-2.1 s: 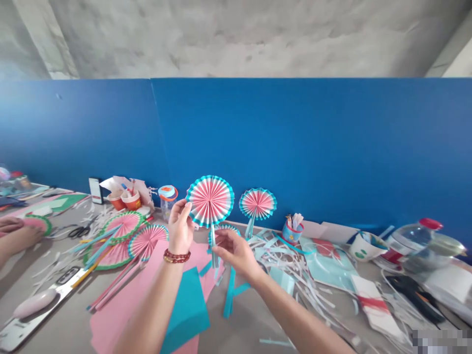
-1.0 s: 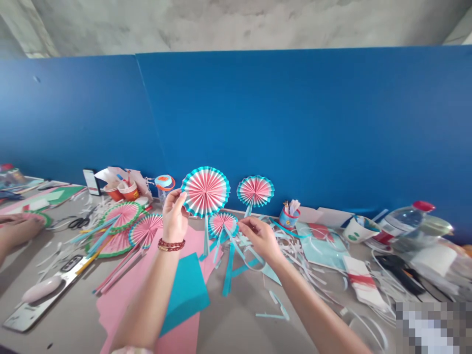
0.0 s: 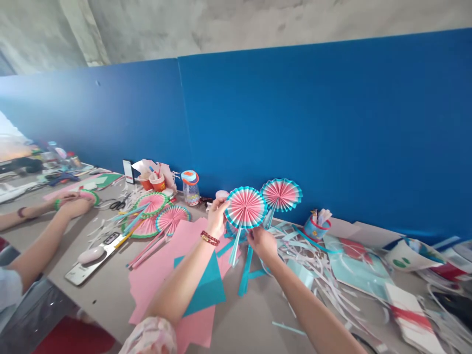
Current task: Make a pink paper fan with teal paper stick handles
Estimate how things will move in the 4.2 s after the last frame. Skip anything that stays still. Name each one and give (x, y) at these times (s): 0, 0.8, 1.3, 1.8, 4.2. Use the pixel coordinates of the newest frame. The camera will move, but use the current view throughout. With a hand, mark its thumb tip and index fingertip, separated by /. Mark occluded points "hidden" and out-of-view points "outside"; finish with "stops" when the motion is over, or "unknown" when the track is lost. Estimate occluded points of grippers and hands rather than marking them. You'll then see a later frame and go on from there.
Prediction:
pink paper fan with teal rim: (246, 207) (242, 202) (234, 198) (236, 186) (219, 222)
pink paper fan with teal rim: (257, 216) (268, 205) (263, 203) hidden hidden
left hand: (230, 200)/(226, 200) (228, 202)/(224, 202) (231, 201)/(224, 197) (232, 190)/(222, 183) (214, 228)/(215, 225)
right hand: (250, 232)/(251, 233) (255, 223)/(252, 224) (249, 223)/(246, 222) (300, 262)/(295, 264) (231, 243)/(236, 250)

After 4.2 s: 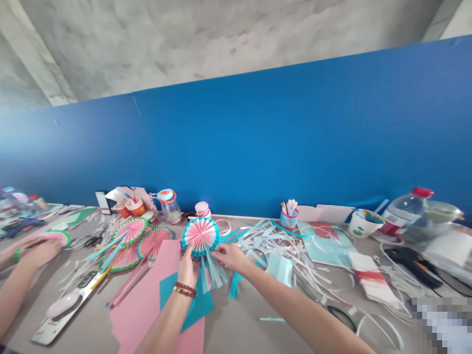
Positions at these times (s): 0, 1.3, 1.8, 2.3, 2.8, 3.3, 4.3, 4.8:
pink paper fan with teal rim: (201, 235) (229, 224) (228, 224) (223, 222) stops
teal paper strips: (235, 282) (235, 282) (235, 282) (235, 282) (245, 273) (244, 273) (246, 259) (251, 248)
left hand: (196, 242)/(198, 238) (224, 202)/(224, 199) (228, 243)/(231, 217) (229, 243)/(230, 232) (256, 281)/(248, 259) (240, 267)/(230, 252) (256, 263)/(254, 246) (266, 276)/(265, 254)
right hand: (214, 253)/(219, 259) (301, 294)/(297, 301) (295, 296)/(291, 304) (280, 300)/(274, 297) (277, 321)/(268, 305) (288, 326)/(279, 313) outside/(309, 340) outside

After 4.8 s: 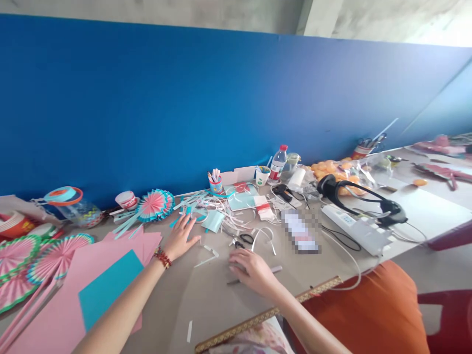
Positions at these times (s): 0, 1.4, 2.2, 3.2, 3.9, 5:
teal paper sheet: (109, 288) (109, 288) (109, 288) (109, 288) (117, 290) (185, 229)
teal paper strips: (184, 218) (180, 227) stops
pale lilac craft knife: (267, 272) (267, 272) (263, 272) (267, 237) stops
left hand: (197, 234)/(196, 218) (197, 273)/(202, 255) (196, 273)/(200, 258) (213, 291)/(222, 262) (137, 302)/(130, 271) (130, 315)/(123, 287)

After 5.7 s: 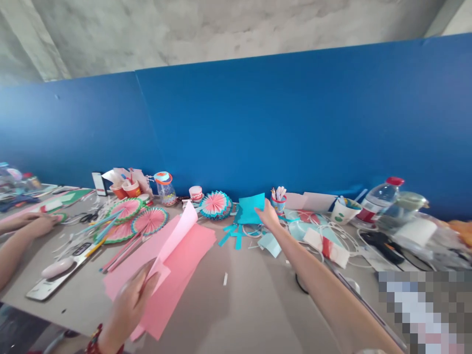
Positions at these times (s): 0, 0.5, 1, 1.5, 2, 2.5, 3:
pink paper sheet: (171, 246) (204, 276) (249, 297) (270, 324) (263, 313) (270, 312) (269, 306)
left hand: (155, 277)/(159, 260) (211, 307)/(214, 277) (222, 351)/(243, 333) outside (234, 307)/(247, 285) outside/(270, 323) (255, 341)/(272, 310)
right hand: (258, 208)/(265, 199) (235, 278)/(219, 253) (283, 307)/(267, 295) outside/(292, 353) (302, 332)/(296, 302) (309, 329)/(295, 294) (309, 318)/(295, 298)

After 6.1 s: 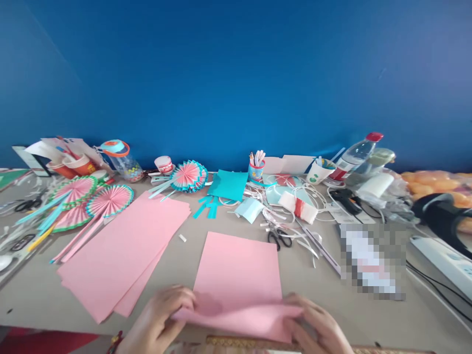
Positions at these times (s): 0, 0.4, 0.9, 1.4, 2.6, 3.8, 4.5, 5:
pink paper sheet: (239, 287) (228, 286) (227, 283) (229, 284) (230, 281) stops
left hand: (184, 312)/(194, 310) (188, 288)/(188, 266) (189, 289)/(196, 267) (206, 315)/(210, 279) (208, 318)/(206, 272) (206, 311)/(203, 267) (204, 309)/(203, 266) (206, 306)/(203, 265)
right hand: (289, 314)/(284, 319) (271, 283)/(269, 266) (267, 274)/(254, 262) (263, 268)/(252, 260) (262, 265)/(255, 260) stops

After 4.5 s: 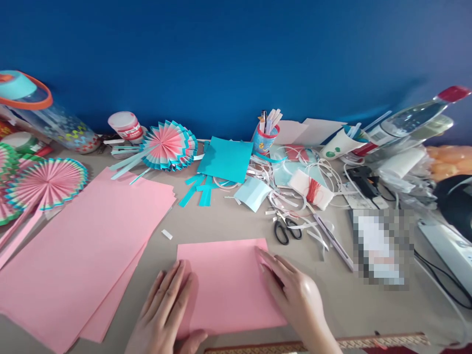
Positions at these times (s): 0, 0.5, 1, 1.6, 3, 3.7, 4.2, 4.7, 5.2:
left hand: (198, 318)/(195, 275) (201, 319)/(195, 273) (197, 316)/(195, 274) (196, 314)/(195, 275) (207, 286)/(192, 283) (225, 303)/(203, 279) (218, 317)/(219, 282) (213, 333)/(242, 316) (215, 341)/(243, 313)
right hand: (272, 267)/(259, 251) (271, 266)/(260, 253) (272, 267)/(259, 253) (272, 267)/(259, 252) (242, 282)/(262, 273) (237, 295)/(262, 278) (238, 303)/(263, 280) (240, 308)/(261, 270) outside/(226, 328)

